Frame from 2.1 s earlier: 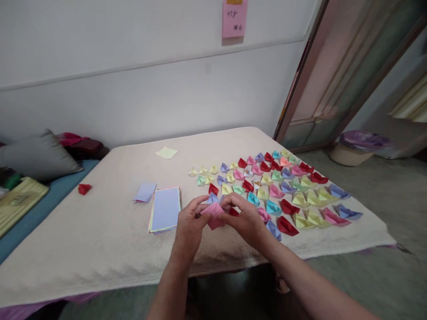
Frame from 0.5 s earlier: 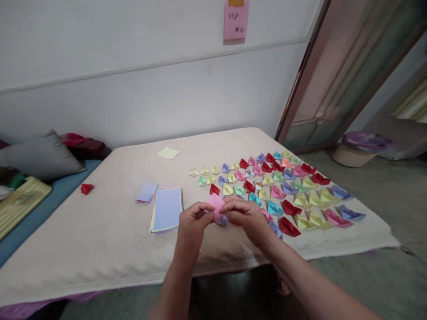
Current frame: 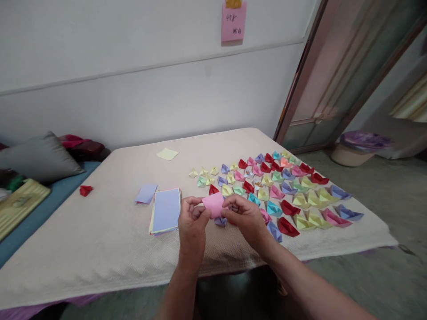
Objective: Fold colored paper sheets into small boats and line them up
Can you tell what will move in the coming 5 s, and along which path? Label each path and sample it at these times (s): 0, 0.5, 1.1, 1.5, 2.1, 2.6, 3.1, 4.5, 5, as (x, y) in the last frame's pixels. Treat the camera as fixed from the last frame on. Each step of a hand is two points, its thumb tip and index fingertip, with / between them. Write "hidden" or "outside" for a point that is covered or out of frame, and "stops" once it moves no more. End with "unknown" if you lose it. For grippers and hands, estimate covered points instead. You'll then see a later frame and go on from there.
pink paper boat: (213, 205) (216, 209) (215, 207) (213, 209) (212, 204) (209, 202) (216, 205) (219, 212) (218, 213)
left hand: (210, 209)/(202, 202) (211, 213)/(215, 208) (214, 210)/(213, 204) (215, 209)/(212, 210) (213, 207)/(215, 208) (208, 205)/(208, 208) (215, 207)/(216, 213) (214, 210)/(213, 210) (224, 219)/(223, 210)
right hand: (222, 211)/(225, 207) (224, 207)/(221, 207) (223, 207)/(216, 204) (220, 208)/(216, 211) (220, 207)/(224, 212) stops

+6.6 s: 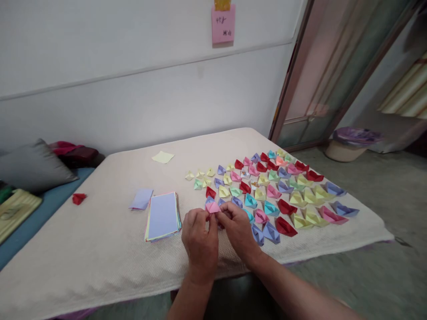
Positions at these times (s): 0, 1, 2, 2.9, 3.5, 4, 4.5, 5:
pink paper boat: (213, 208) (213, 216) stops
left hand: (212, 215)/(213, 218) (209, 215)/(210, 215) (209, 215)/(212, 219) (207, 211)/(213, 221) (213, 215)/(216, 225) stops

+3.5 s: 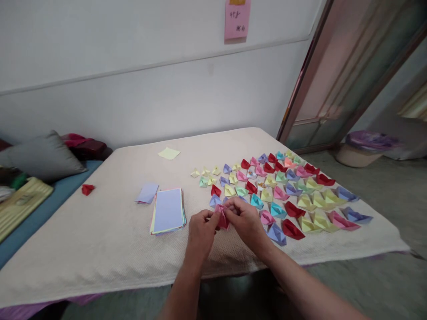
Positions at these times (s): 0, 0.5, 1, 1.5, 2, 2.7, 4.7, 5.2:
pink paper boat: (222, 217) (222, 216) (220, 216) (221, 215) (216, 214) (216, 216) (371, 211) (371, 211)
left hand: (219, 212)/(222, 222) (218, 213)/(223, 222) (219, 216)/(220, 225) (219, 218)/(221, 224) (215, 215)/(216, 216) (215, 210)/(212, 208) (209, 203)/(207, 202) (180, 198)/(179, 197)
right hand: (224, 209)/(224, 211) (227, 212)/(225, 208) (225, 214)/(222, 209) (225, 212)/(225, 207) (224, 212)/(223, 207) (223, 221)/(222, 221) (306, 287)/(295, 282) unknown

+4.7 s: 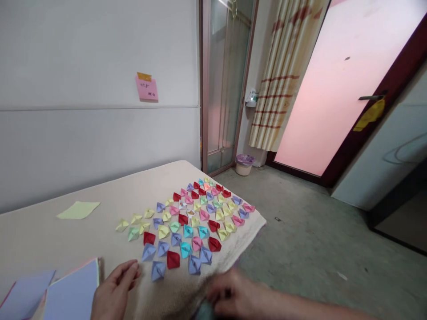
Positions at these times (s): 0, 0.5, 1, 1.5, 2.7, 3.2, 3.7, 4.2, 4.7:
lavender paper sheet: (72, 297) (72, 297) (72, 297) (71, 300) (69, 304) (56, 307) (111, 273) (129, 268) (130, 257)
left hand: (136, 263)/(136, 262) (91, 278)/(92, 276) (28, 311)/(39, 305) (101, 295)/(87, 290) (100, 297)/(86, 296) (71, 303)/(78, 304) (98, 278)/(103, 279) (114, 273)/(116, 275) (116, 271)/(117, 281)

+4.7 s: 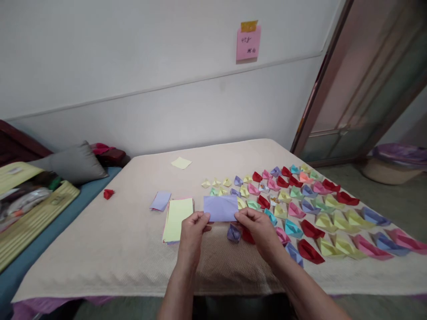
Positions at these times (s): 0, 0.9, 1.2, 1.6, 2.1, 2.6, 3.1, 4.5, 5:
lavender paper sheet: (221, 209) (227, 214) (231, 209) (222, 210) (226, 209) (228, 207) (229, 208) (223, 208) (224, 208)
left hand: (209, 213)/(209, 221) (222, 221)/(211, 205) (219, 217)/(213, 211) (219, 218)/(220, 212) (221, 221)/(225, 213) (227, 224)/(224, 207) (229, 220)/(222, 208) (227, 219)/(223, 209) (227, 218)/(220, 208)
right hand: (235, 213)/(241, 223) (235, 219)/(235, 206) (239, 213)/(239, 203) (243, 216)/(236, 197) (239, 222)/(234, 217) (238, 215)/(241, 217) (237, 213)/(243, 217) (231, 215)/(239, 220) (233, 215)/(240, 215)

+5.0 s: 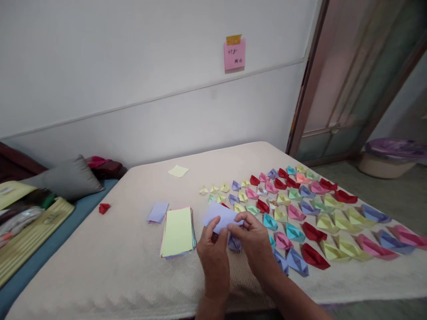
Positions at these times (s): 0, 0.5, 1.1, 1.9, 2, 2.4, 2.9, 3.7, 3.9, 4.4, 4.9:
lavender paper sheet: (221, 217) (219, 215) (227, 220) (228, 226) (228, 226) (230, 233) stops
left hand: (224, 227)/(218, 217) (213, 223)/(210, 218) (220, 229)/(214, 217) (218, 229)/(220, 226) (219, 228)/(220, 227) (223, 229)/(224, 227) (221, 231)/(220, 229) (217, 230)/(213, 219) (216, 229)/(213, 223) (220, 236)/(212, 216) (220, 238)/(218, 224)
right hand: (230, 224)/(238, 223) (227, 230)/(229, 213) (228, 228)/(227, 228) (225, 231)/(223, 229) (225, 232)/(222, 224) (227, 239)/(227, 236) (231, 231)/(233, 227) (238, 228)/(235, 219) (238, 228)/(238, 220) (236, 230)/(235, 227) (238, 231)/(234, 228)

